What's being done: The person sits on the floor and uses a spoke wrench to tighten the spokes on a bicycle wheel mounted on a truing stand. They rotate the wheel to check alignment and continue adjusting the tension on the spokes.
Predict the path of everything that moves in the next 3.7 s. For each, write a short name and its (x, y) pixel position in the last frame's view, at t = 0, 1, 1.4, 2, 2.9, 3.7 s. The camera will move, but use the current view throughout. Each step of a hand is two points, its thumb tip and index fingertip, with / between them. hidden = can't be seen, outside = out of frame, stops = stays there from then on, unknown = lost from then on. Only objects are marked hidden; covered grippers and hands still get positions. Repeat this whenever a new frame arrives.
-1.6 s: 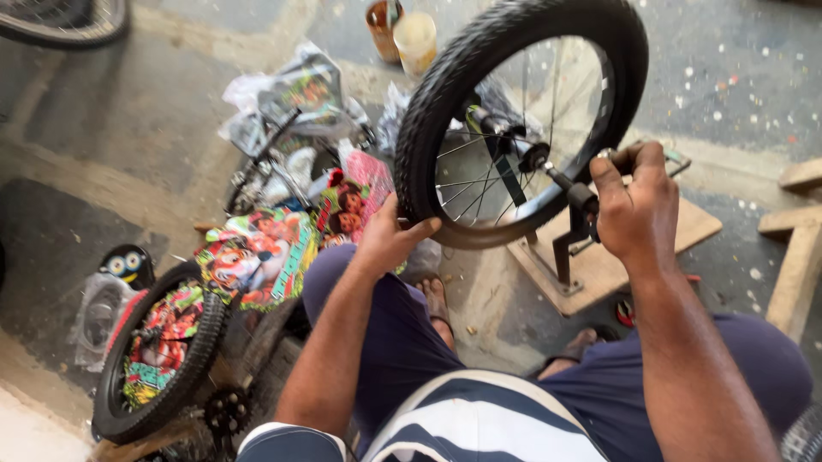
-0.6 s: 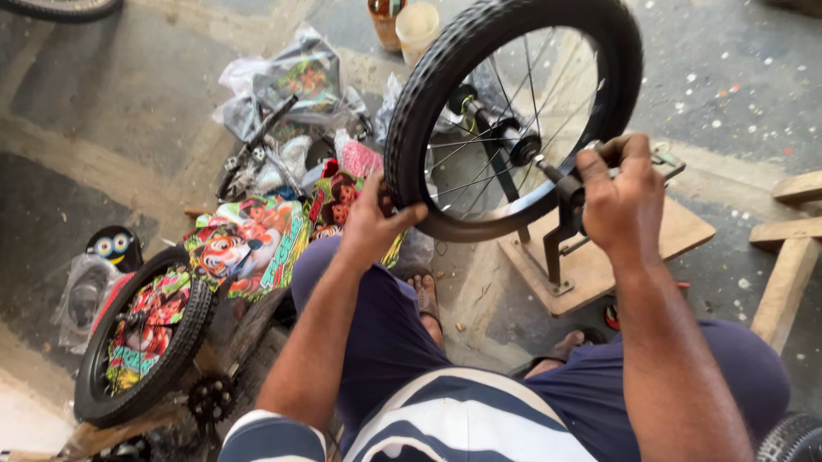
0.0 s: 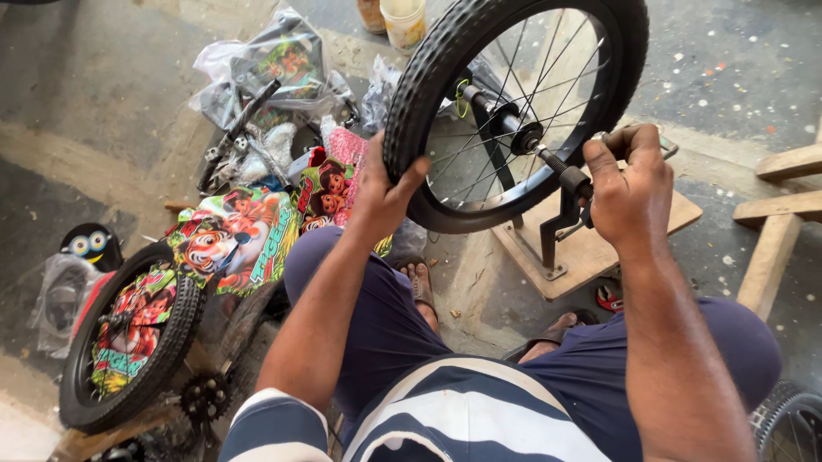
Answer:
black spoked bicycle wheel with knobby tire: (516, 109) (506, 104) (495, 97) (497, 99) (513, 117) (504, 105)
small round metal spoke wrench: (598, 137) (448, 164) (446, 165) (452, 165) (445, 168) (443, 159)
left hand: (426, 164)/(397, 130) (431, 132)/(416, 77) (427, 118)/(410, 69) (428, 113)/(412, 68) (433, 118)/(419, 76) (430, 104)/(420, 62)
right hand: (590, 142)/(612, 148) (445, 177)/(454, 162) (455, 168)/(452, 152) (441, 173)/(455, 156) (440, 188)/(444, 165) (439, 171)/(439, 163)

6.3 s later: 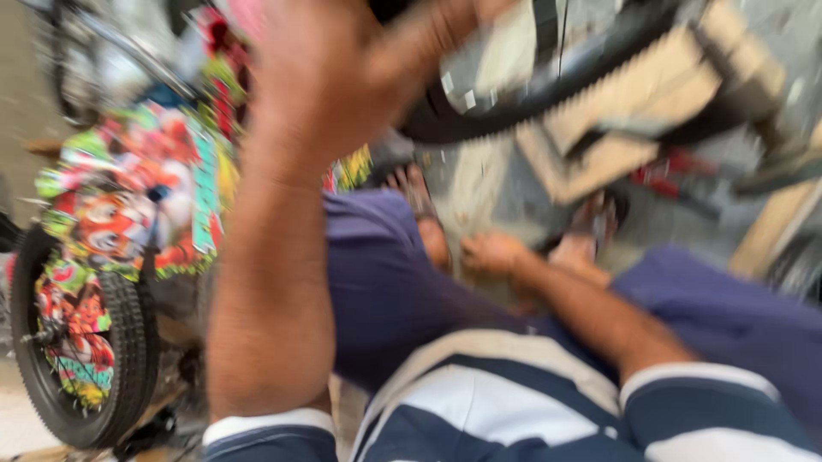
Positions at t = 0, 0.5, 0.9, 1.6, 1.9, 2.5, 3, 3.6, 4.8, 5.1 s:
black spoked bicycle wheel with knobby tire: (527, 26) outside outside outside outside outside outside outside outside outside
small round metal spoke wrench: hidden (475, 204) (506, 56) (477, 29) (494, 1) outside outside hidden hidden outside
left hand: (465, 32)/(407, 16) outside outside outside outside outside outside outside outside outside
right hand: (477, 274)/(474, 265) (465, 215)/(476, 208) (473, 98)/(505, 57) (432, 65)/(474, 25) (465, 42)/(483, 8) (436, 30)/outside outside (405, 14)/outside (394, 30)/outside (409, 33)/outside

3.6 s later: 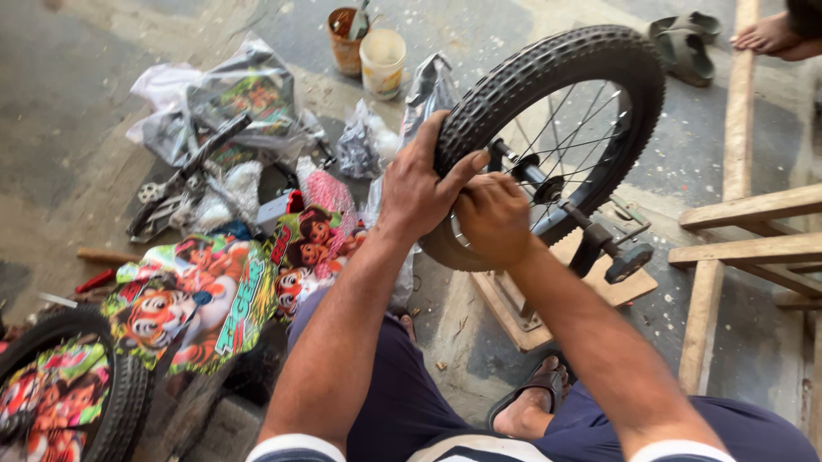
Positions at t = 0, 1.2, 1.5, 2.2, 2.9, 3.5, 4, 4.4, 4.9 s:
small round metal spoke wrench: hidden hidden (462, 195) (460, 190) (459, 188) (461, 186) (492, 172) (459, 192) (457, 194)
left hand: (479, 155)/(442, 110) (479, 154)/(441, 113) (477, 153)/(439, 111) (478, 147)/(438, 108) (479, 146)/(439, 107) (480, 145)/(439, 105) (445, 184)/(416, 122) (455, 154)/(426, 107) (462, 154)/(437, 102)
right hand: (456, 197)/(456, 189) (450, 203)/(453, 188) (455, 205)/(463, 180) (460, 202)/(459, 177) (460, 201)/(465, 194) (460, 202)/(463, 192) (486, 188)/(496, 172) (464, 196)/(463, 185) (457, 208)/(454, 190)

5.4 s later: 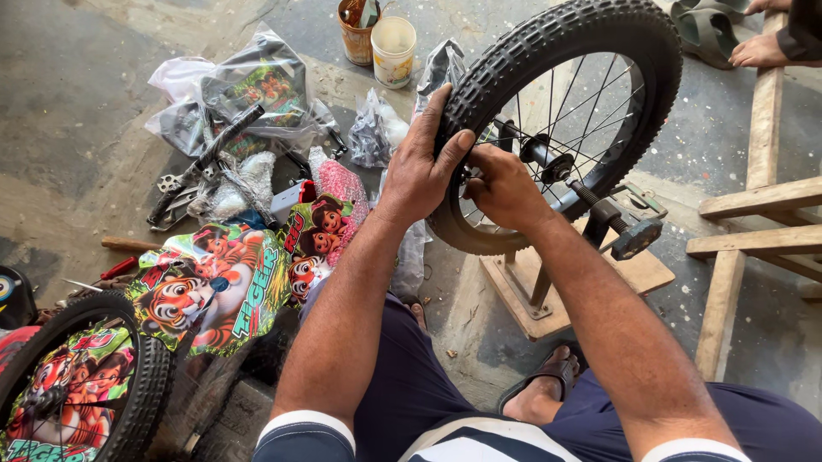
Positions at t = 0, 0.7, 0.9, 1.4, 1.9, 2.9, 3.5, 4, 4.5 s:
right hand: (471, 181)/(457, 158) (481, 176)/(478, 167) (479, 172)/(472, 165) (477, 164)/(481, 159) (472, 165)/(465, 164) (478, 185)/(474, 158) (478, 189)/(476, 173) (472, 188)/(470, 167) (491, 183)/(489, 175)

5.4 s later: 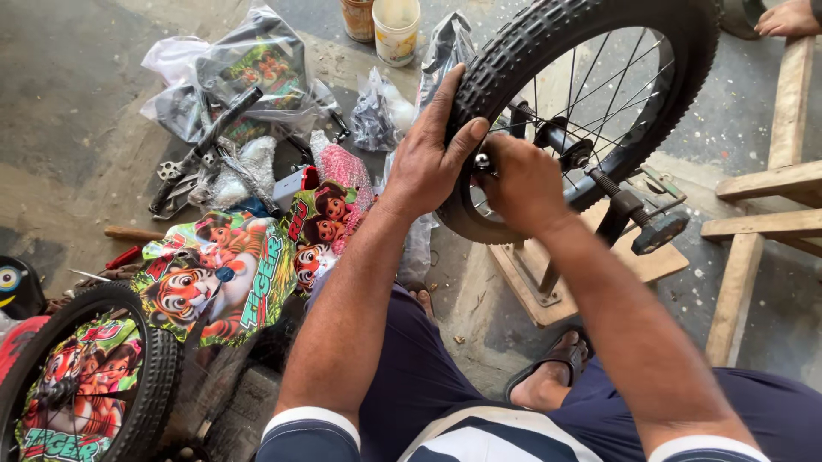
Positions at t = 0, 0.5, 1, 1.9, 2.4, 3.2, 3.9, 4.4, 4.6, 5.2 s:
black spoked bicycle wheel with knobby tire: (577, 107) (575, 108) (568, 103) (553, 90) (562, 106) (562, 103) (556, 101) (568, 106) stops
small round metal spoke wrench: (483, 162) (483, 160) (475, 157) (499, 158) (478, 147) (485, 136) (479, 137) (485, 144) stops
left hand: (483, 122)/(454, 62) (481, 120)/(454, 60) (470, 121)/(429, 64) (458, 125)/(419, 77) (463, 128)/(433, 77) (471, 130)/(441, 77) (471, 127)/(439, 70) (476, 133)/(444, 78) (478, 130)/(446, 71) (478, 127)/(447, 69)
right hand: (480, 178)/(486, 156) (482, 177)/(486, 138) (471, 164)/(480, 133) (488, 176)/(498, 157) (477, 152)/(476, 137) (484, 154)/(491, 148) (474, 154)/(481, 127) (483, 156)/(492, 140) (477, 137)/(489, 119) (488, 151)/(486, 126)

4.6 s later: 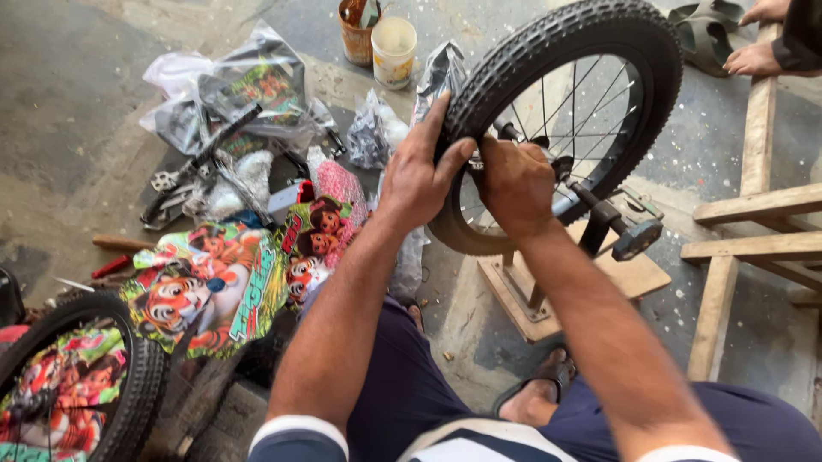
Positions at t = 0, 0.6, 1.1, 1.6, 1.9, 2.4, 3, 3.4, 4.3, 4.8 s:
small round metal spoke wrench: (477, 157) (479, 158) (479, 156) (478, 154) (490, 135) (466, 179) (467, 181) (467, 182) (466, 175) (465, 175)
left hand: (470, 146)/(441, 91) (470, 143)/(442, 89) (474, 146)/(446, 93) (470, 143)/(439, 89) (461, 176)/(427, 105) (465, 158)/(432, 95) stops
right hand: (470, 153)/(481, 136) (479, 167)/(478, 143) (473, 146)/(474, 140) (468, 165)/(477, 151) (480, 163)/(491, 147) (468, 180)/(465, 171) (464, 204)/(470, 184) (465, 191)/(468, 172) (459, 187)/(461, 162) (463, 166)/(465, 162)

